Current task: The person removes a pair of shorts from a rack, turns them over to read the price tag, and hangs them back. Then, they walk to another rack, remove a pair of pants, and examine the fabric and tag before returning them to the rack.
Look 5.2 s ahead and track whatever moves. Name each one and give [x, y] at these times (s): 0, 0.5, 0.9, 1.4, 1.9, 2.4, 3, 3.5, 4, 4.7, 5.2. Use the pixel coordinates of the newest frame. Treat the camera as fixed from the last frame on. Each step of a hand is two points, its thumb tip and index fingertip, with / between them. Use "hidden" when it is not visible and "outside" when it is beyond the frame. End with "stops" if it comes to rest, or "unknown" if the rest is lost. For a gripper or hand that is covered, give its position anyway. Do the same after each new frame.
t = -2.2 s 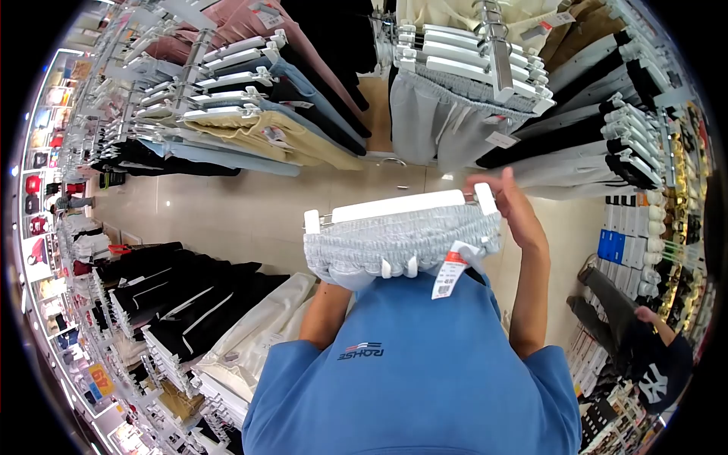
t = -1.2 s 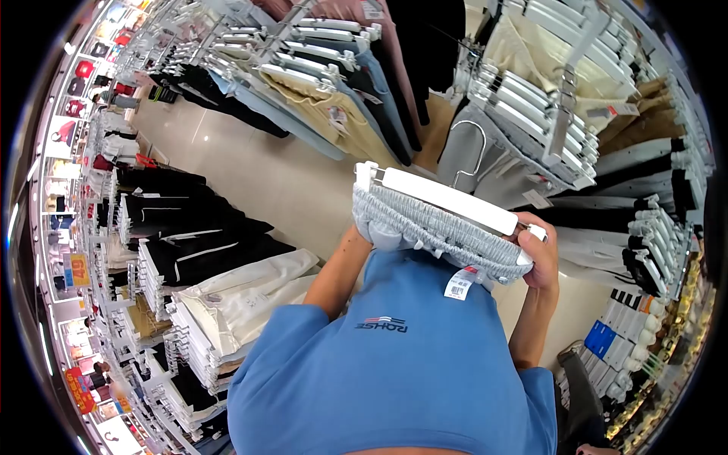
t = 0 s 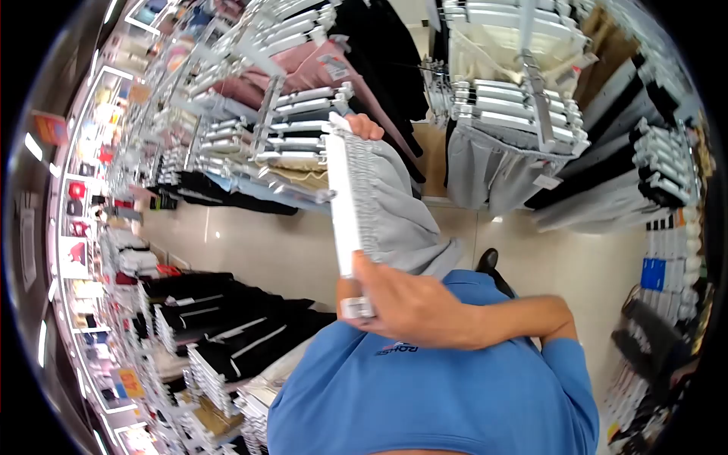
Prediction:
light gray sweatpants on a white clip hanger: [381, 210] [362, 214] [358, 224] [353, 235] [347, 252] [336, 257] [368, 261] [380, 248] [370, 261] [381, 242] [387, 260]
left hand: [334, 126]/[353, 134] [330, 103]/[335, 131] [324, 105]/[335, 126] [309, 124]/[324, 132] [296, 135]/[304, 152] [262, 166]/[265, 177] [317, 176]/[322, 190] [368, 185]/[366, 210] [349, 186]/[349, 213] [370, 192]/[392, 198] [358, 183]/[368, 217]
right hand: [359, 309]/[359, 256] [385, 273]/[376, 248] [403, 246]/[403, 224] [426, 250]/[430, 243] [449, 223]/[444, 214] [472, 208]/[464, 205] [451, 225]/[438, 218] [398, 282]/[380, 282] [410, 272]/[391, 269] [405, 266]/[385, 261] [450, 238]/[438, 228]

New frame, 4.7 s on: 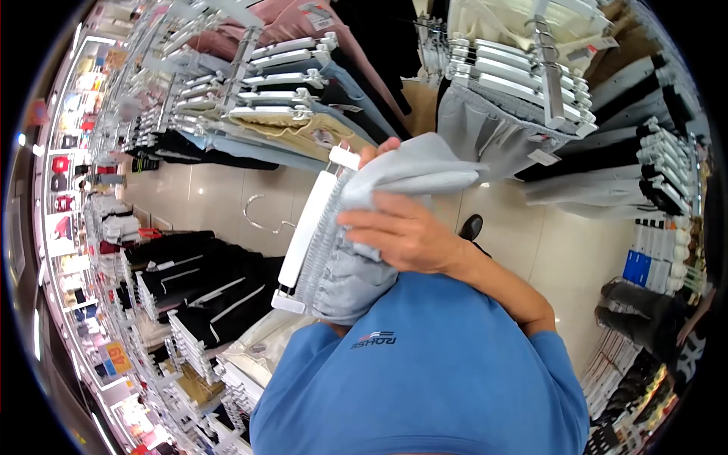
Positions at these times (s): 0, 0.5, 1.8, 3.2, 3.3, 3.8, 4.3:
light gray sweatpants on a white clip hanger: [355, 210] [362, 231] [352, 253] [342, 250] [344, 250] [343, 253] [352, 267]
left hand: [347, 153]/[370, 160] [333, 143]/[341, 182] [366, 148]/[400, 173] [358, 202]/[365, 165] [359, 203]/[362, 165] [358, 174]/[375, 151] [376, 157]/[395, 180]
right hand: [381, 240]/[358, 234] [434, 210]/[421, 198] [401, 182]/[402, 168] [387, 218]/[386, 207] [388, 216]/[387, 207] [390, 217]/[392, 207] [405, 184]/[407, 172]

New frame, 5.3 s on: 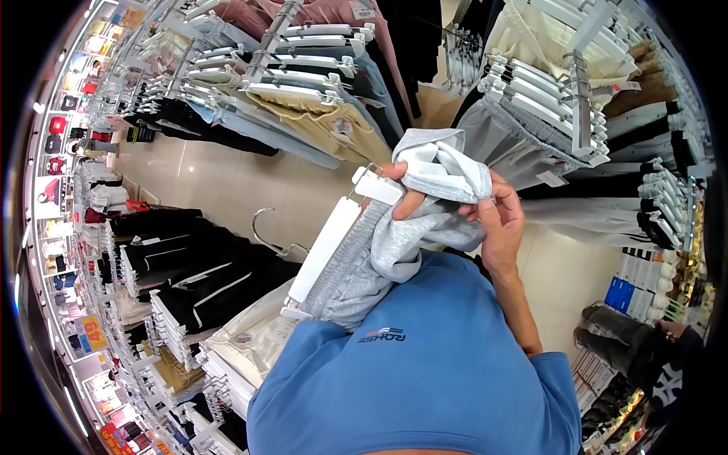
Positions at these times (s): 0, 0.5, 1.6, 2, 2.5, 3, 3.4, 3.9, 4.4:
light gray sweatpants on a white clip hanger: [375, 248] [371, 227] [386, 169] [406, 139] [475, 136] [507, 170] [519, 182] [530, 196] [558, 217]
left hand: [392, 154]/[416, 193] [350, 118]/[361, 158] [352, 34]/[393, 43] [348, 48]/[383, 47] [392, 48]/[422, 57] [457, 102]/[463, 103] [471, 110]/[474, 120] [482, 124]/[484, 141] [515, 140]/[523, 150]
right hand: [484, 199]/[479, 189] [495, 179]/[489, 172] [365, 284]/[352, 222] [399, 229]/[405, 175] [558, 177]/[553, 161] [586, 216]/[571, 192] [589, 222]/[574, 199] [593, 221]/[581, 204] [607, 239]/[599, 223]

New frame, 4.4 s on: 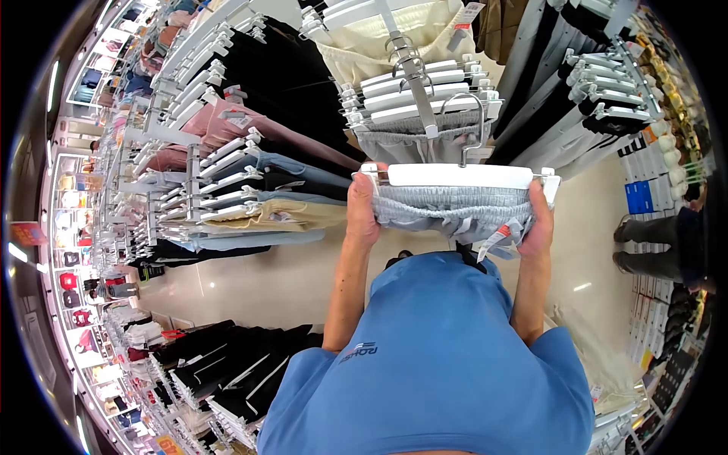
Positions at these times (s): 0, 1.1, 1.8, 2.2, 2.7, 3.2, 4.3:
light gray sweatpants on a white clip hanger: [453, 205] [451, 212] [449, 216] [453, 213] [454, 199] [445, 184] [452, 163]
left hand: [353, 175]/[385, 169] [388, 192]/[380, 188] [380, 194]/[371, 189] [387, 191]/[378, 184] [393, 177]/[384, 168] [380, 168]/[366, 154] [453, 121]/[392, 86]
right hand: [536, 185]/[518, 174] [532, 186]/[516, 176] [512, 209]/[506, 191] [513, 206]/[510, 190] [518, 189]/[512, 173] [496, 181]/[490, 167] [499, 164]/[489, 141]

